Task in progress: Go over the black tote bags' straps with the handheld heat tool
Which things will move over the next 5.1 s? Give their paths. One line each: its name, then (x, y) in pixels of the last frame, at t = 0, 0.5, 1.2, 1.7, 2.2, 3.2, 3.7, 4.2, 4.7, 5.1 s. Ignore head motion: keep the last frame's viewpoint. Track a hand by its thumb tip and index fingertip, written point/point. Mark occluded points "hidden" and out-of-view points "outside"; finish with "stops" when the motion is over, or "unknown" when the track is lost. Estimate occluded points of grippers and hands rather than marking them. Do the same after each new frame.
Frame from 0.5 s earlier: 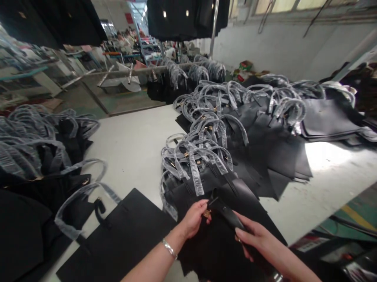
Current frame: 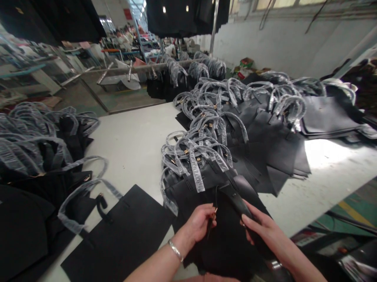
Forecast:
black handheld heat tool with hose: (243, 211) (239, 217) (243, 218) (249, 213) (285, 224) (309, 260) (265, 225) (229, 211) (231, 208) (223, 205)
black tote bag panel with wrapped handle: (219, 233) (221, 233) (221, 230) (220, 228) (229, 227) (205, 215) (196, 209) (192, 210) (195, 212) (195, 215)
right hand: (240, 214)/(237, 200) (240, 224)/(234, 208) (243, 223)/(237, 207) (248, 216)/(243, 202) (280, 219)/(275, 205) (303, 248)/(301, 239) (264, 226)/(261, 213) (229, 216)/(228, 203) (228, 210)/(229, 198) (218, 205)/(218, 195)

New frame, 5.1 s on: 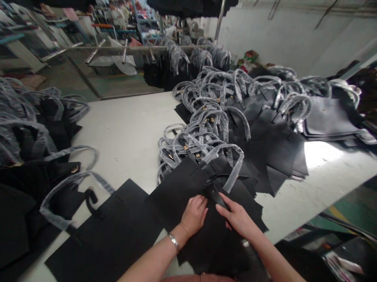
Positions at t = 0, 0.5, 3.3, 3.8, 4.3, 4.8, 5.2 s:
black handheld heat tool with hose: (223, 205) (220, 186) (233, 206) (217, 195) (202, 198) (198, 200) (236, 198)
black tote bag panel with wrapped handle: (192, 213) (192, 213) (125, 245) (127, 218) stops
left hand: (206, 209)/(209, 200) (205, 208)/(210, 200) (76, 244)/(73, 254) (191, 210)/(193, 196) (206, 221)/(205, 203) (216, 233)/(214, 215) (208, 235)/(213, 218)
right hand: (218, 205)/(217, 195) (216, 190)/(217, 180) (230, 216)/(233, 201) (209, 190)/(210, 182) (197, 196)/(198, 187) (194, 201)/(193, 188) (229, 187)/(229, 183)

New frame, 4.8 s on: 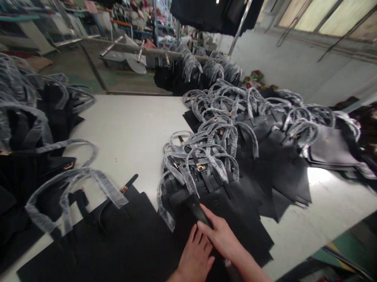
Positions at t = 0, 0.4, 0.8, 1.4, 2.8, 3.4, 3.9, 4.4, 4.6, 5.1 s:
black handheld heat tool with hose: (205, 221) (244, 222) (273, 228) (255, 199) (262, 219) (272, 224) (319, 255) (257, 264) (251, 263) (248, 249)
black tote bag panel with wrapped handle: (217, 235) (217, 235) (217, 235) (217, 235) (222, 232) (213, 234) (225, 246) (228, 257) (231, 262) (232, 256)
left hand: (218, 258)/(216, 237) (208, 259)/(215, 239) (204, 261)/(212, 243) (205, 261)/(211, 244) (206, 208)/(209, 210) (196, 179)/(198, 177) (216, 186)/(215, 190) (213, 223)/(211, 222) (215, 224)/(214, 223) (213, 229)/(214, 228)
right hand: (202, 222)/(199, 204) (238, 209)/(236, 202) (267, 216)/(263, 212) (250, 189)/(247, 184) (259, 218)/(256, 205) (272, 225)/(270, 211) (318, 249)/(312, 232) (256, 266)/(242, 238) (247, 265)/(232, 237) (248, 248)/(236, 226)

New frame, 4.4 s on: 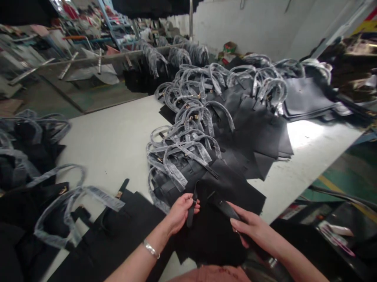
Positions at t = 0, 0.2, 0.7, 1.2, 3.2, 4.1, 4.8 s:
black handheld heat tool with hose: (234, 218) (227, 218) (224, 208) (230, 219) (271, 200) (230, 199) (223, 204)
black tote bag panel with wrapped handle: (213, 221) (215, 224) (216, 219) (217, 220) (206, 208) (203, 216) (205, 219)
left hand: (196, 198)/(196, 198) (196, 199)/(198, 199) (197, 203)/(199, 202) (205, 214)/(202, 209) (212, 193)/(208, 177) (208, 213)/(211, 201) (220, 230)/(219, 211)
right hand: (230, 219)/(224, 203) (221, 220)/(213, 204) (220, 207)/(216, 194) (228, 225)/(223, 209) (272, 209)/(270, 197) (225, 197)/(222, 188) (217, 203)/(215, 193)

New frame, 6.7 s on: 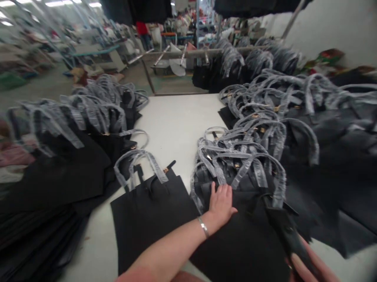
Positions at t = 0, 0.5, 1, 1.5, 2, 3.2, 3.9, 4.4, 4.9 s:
black handheld heat tool with hose: hidden hidden (269, 236) (254, 232) (244, 224) (242, 216) (285, 219) (271, 228) (259, 217)
black tote bag panel with wrapped handle: (239, 237) (229, 226) (159, 219) (154, 199) stops
left hand: (240, 210)/(234, 192) (206, 203)/(196, 201) (134, 198)/(124, 196) (206, 190)/(206, 181) (222, 190)/(221, 191) (221, 187)/(222, 189) (222, 188)/(225, 190) stops

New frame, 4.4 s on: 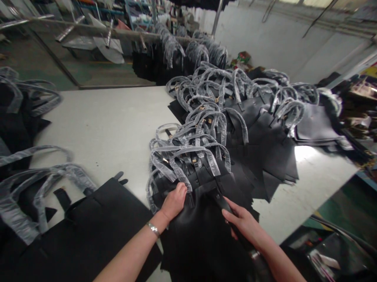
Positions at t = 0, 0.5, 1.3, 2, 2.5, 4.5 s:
black handheld heat tool with hose: (229, 213) (218, 208) (251, 200) (263, 199) (304, 238) (201, 221)
left hand: (185, 191)/(187, 191) (184, 192)/(187, 192) (223, 239)/(230, 221) (224, 239)/(231, 220) (221, 236)/(230, 220) unknown
right hand: (222, 208)/(220, 196) (217, 208)/(216, 194) (245, 185)/(244, 188) (252, 182)/(248, 181) (296, 221)/(288, 216) (198, 231)/(197, 208)

